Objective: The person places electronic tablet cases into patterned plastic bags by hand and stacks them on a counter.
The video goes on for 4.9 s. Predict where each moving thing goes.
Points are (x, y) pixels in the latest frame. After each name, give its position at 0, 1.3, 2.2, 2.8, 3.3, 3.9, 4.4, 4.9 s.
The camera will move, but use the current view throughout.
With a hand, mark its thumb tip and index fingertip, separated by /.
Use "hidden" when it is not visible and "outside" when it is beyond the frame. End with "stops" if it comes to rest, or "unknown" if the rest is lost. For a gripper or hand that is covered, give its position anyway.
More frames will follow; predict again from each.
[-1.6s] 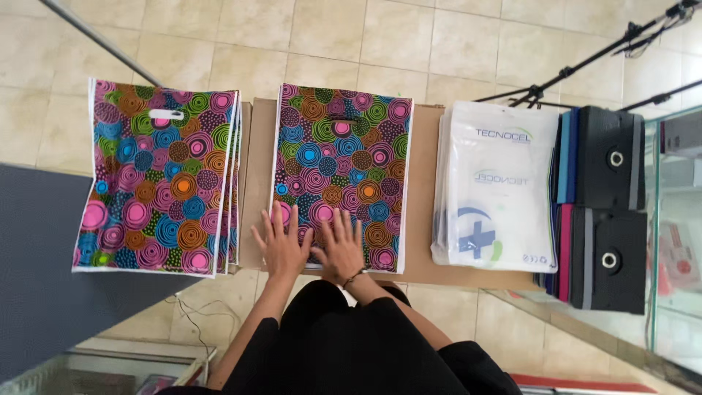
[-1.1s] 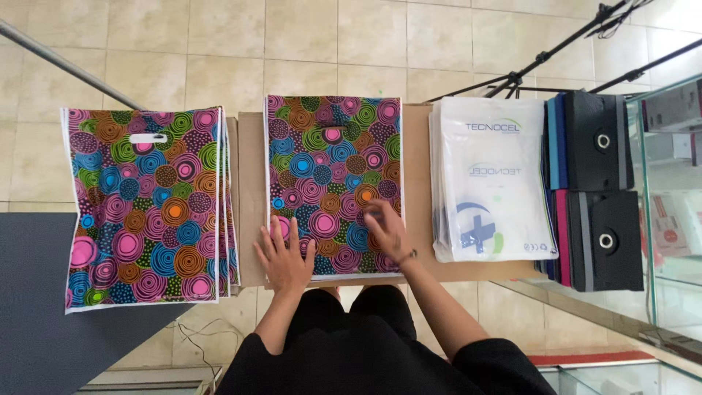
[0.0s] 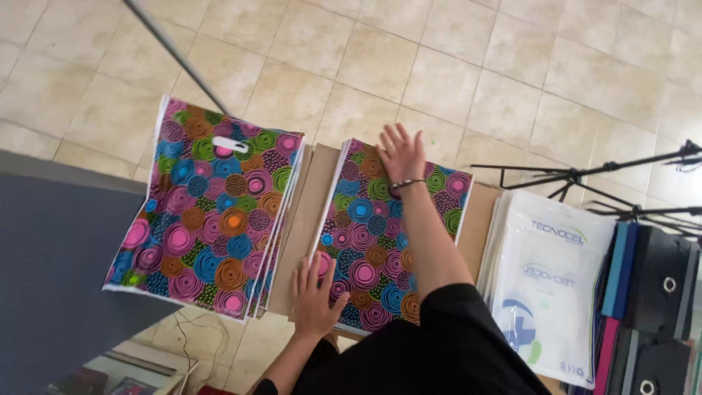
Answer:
colorful circle-patterned plastic bag: (206, 208) (199, 228) (363, 248) (386, 264) (365, 278) (368, 244) (382, 243) (396, 253)
white Tecnocel plastic pouch: hidden hidden hidden hidden (494, 295) (688, 336) (625, 331) (613, 339)
pink tablet case: hidden hidden hidden hidden (461, 333) (659, 361) (583, 346) (572, 354)
left hand: (352, 292)/(337, 259) (144, 288)/(148, 294) (274, 246)/(257, 213) (294, 266)/(290, 235) (281, 274)/(280, 269) (316, 293)/(321, 296) (339, 296)/(338, 306) (353, 308)/(357, 338)
right hand: (421, 134)/(400, 127) (288, 208)/(289, 203) (471, 283)/(483, 290) (468, 291)/(457, 274) (567, 291)/(545, 268) outside outside (682, 368)/(665, 336)

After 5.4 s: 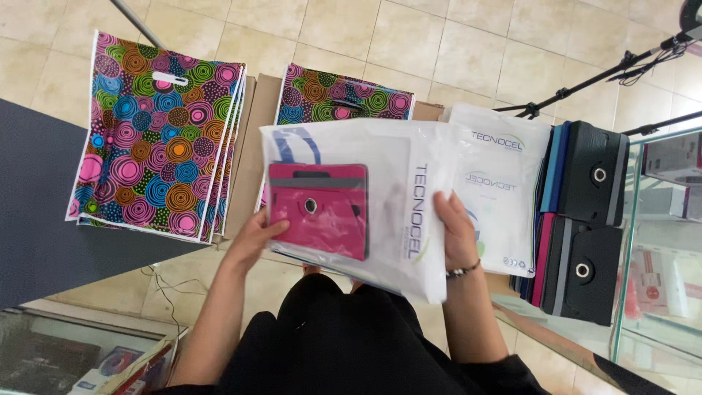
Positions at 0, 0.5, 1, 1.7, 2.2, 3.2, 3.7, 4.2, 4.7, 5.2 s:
white Tecnocel plastic pouch: (360, 203) (333, 202) (327, 200) (322, 200) (321, 199) (330, 198) (338, 201) (344, 203) (321, 189) (367, 135)
pink tablet case: (318, 208) (308, 203) (309, 202) (312, 203) (312, 203) (312, 203) (312, 203) (318, 194) (373, 221) (602, 289)
left hand: (285, 223)/(283, 208) (281, 219)/(254, 203) (386, 230)/(372, 233) (384, 226)/(375, 234) (376, 232)/(370, 238) (370, 221)/(364, 233) (384, 223)/(372, 239) (365, 215)/(351, 212) (273, 154)/(266, 144) (315, 109)/(313, 92)
right hand: (442, 198)/(437, 183) (398, 203)/(399, 205) (422, 219)/(390, 218) (384, 220)/(381, 231) (377, 221)/(382, 236) (398, 216)/(403, 225) (384, 224)/(386, 218) (360, 211)/(363, 213) (416, 256)/(416, 244) (556, 332)/(569, 330)

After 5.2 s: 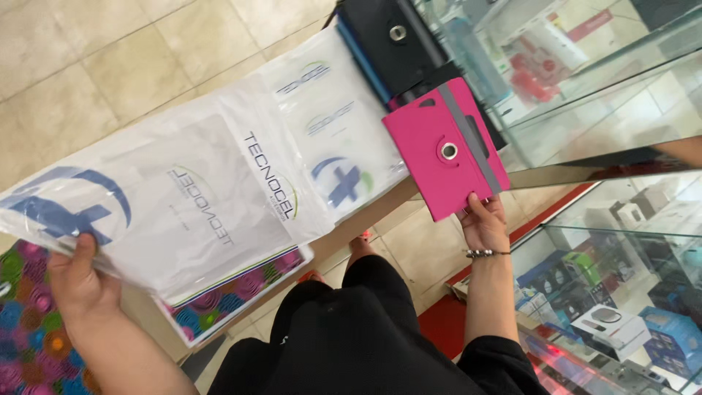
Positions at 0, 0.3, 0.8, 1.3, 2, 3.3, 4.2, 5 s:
white Tecnocel plastic pouch: (175, 197) (229, 152) (273, 114) (295, 106) (293, 102) (222, 107) (251, 78) (244, 95)
pink tablet case: (446, 150) (459, 120) (476, 107) (471, 113) (470, 116) (443, 121) (422, 141) (458, 134)
left hand: (92, 232)/(76, 219) (162, 181)/(149, 171) (221, 153)/(210, 142) (245, 143)/(236, 127) (238, 134)/(234, 126) (187, 175)/(179, 160) (211, 146)/(205, 134) (203, 159)/(200, 152)
right hand: (468, 196)/(475, 185) (477, 163)/(484, 160) (450, 143)/(472, 116) (431, 140)/(462, 95) (419, 146)/(441, 97) (438, 159)/(413, 150) (418, 201)/(409, 197) (505, 163)/(489, 167)

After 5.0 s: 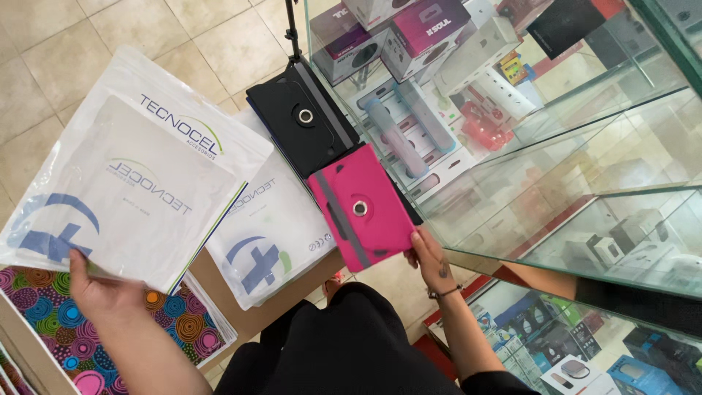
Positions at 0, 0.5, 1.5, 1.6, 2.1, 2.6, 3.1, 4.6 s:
white Tecnocel plastic pouch: (140, 178) (154, 176) (250, 163) (247, 177) (238, 204) stops
pink tablet case: (361, 207) (369, 194) stops
left hand: (79, 256)/(86, 243) (92, 244)/(95, 235) (206, 273)/(214, 265) (227, 274)/(225, 275) (248, 282)/(239, 286) (272, 176)/(252, 151) (268, 166)/(248, 142) (114, 376)/(83, 370)
right hand: (414, 234)/(403, 235) (361, 247)/(381, 227) (300, 165)/(307, 155) (287, 170)/(292, 152) (267, 262)/(267, 228) (273, 263)/(271, 231) (276, 262)/(273, 231) outside/(116, 375)

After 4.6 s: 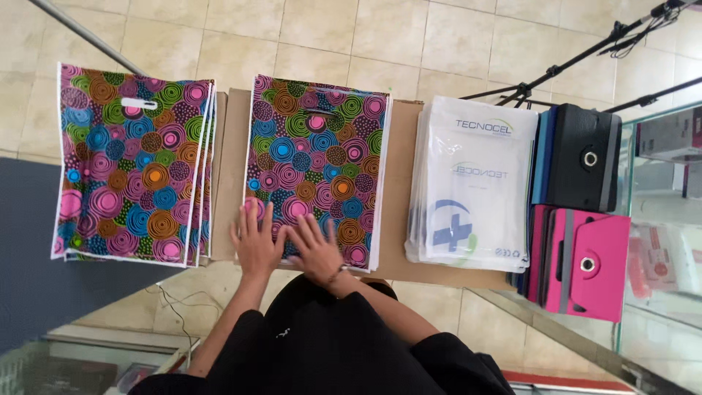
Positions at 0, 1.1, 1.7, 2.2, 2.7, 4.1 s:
left hand: (286, 226)/(274, 203) (288, 224)/(269, 200) (285, 226)/(264, 199) (267, 265)/(252, 218) (268, 259)/(253, 221) (132, 232)/(126, 249)
right hand: (285, 257)/(288, 226) (283, 177)/(273, 149) (264, 172)/(266, 141) (345, 273)/(369, 234) (360, 264)/(372, 236) (214, 170)/(232, 160)

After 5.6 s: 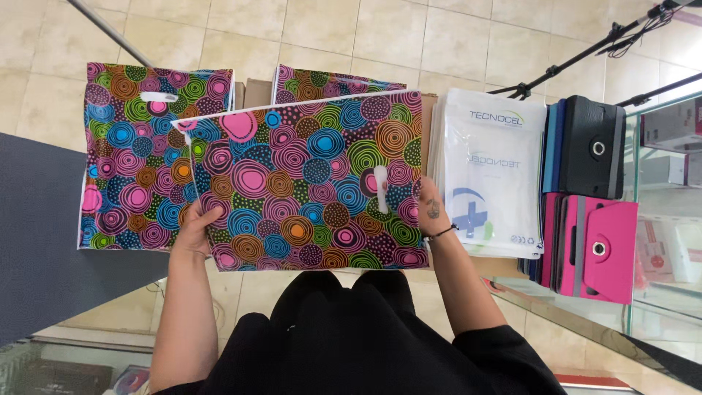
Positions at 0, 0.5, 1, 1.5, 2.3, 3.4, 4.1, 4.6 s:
colorful circle-patterned plastic bag: (307, 184) (273, 182) (280, 169) (323, 164) (333, 121) stops
white Tecnocel plastic pouch: hidden (404, 172) (528, 142) (503, 170) (368, 202) (326, 200) stops
light blue tablet case: hidden (378, 201) (461, 139) (443, 170) (323, 216) (305, 208) stops
left hand: (222, 210)/(216, 203) (201, 207)/(204, 214) (267, 233)/(264, 242) (325, 239)/(322, 251) (289, 222)/(292, 203) (389, 222)/(376, 225) (387, 216)/(378, 223) (379, 213)/(371, 221)
right hand: (412, 194)/(409, 196) (466, 154)/(439, 142) (601, 164)/(599, 124) (581, 181)/(569, 170) (466, 190)/(443, 171) (422, 216)/(395, 216) (385, 215)/(384, 226) (390, 213)/(393, 222)

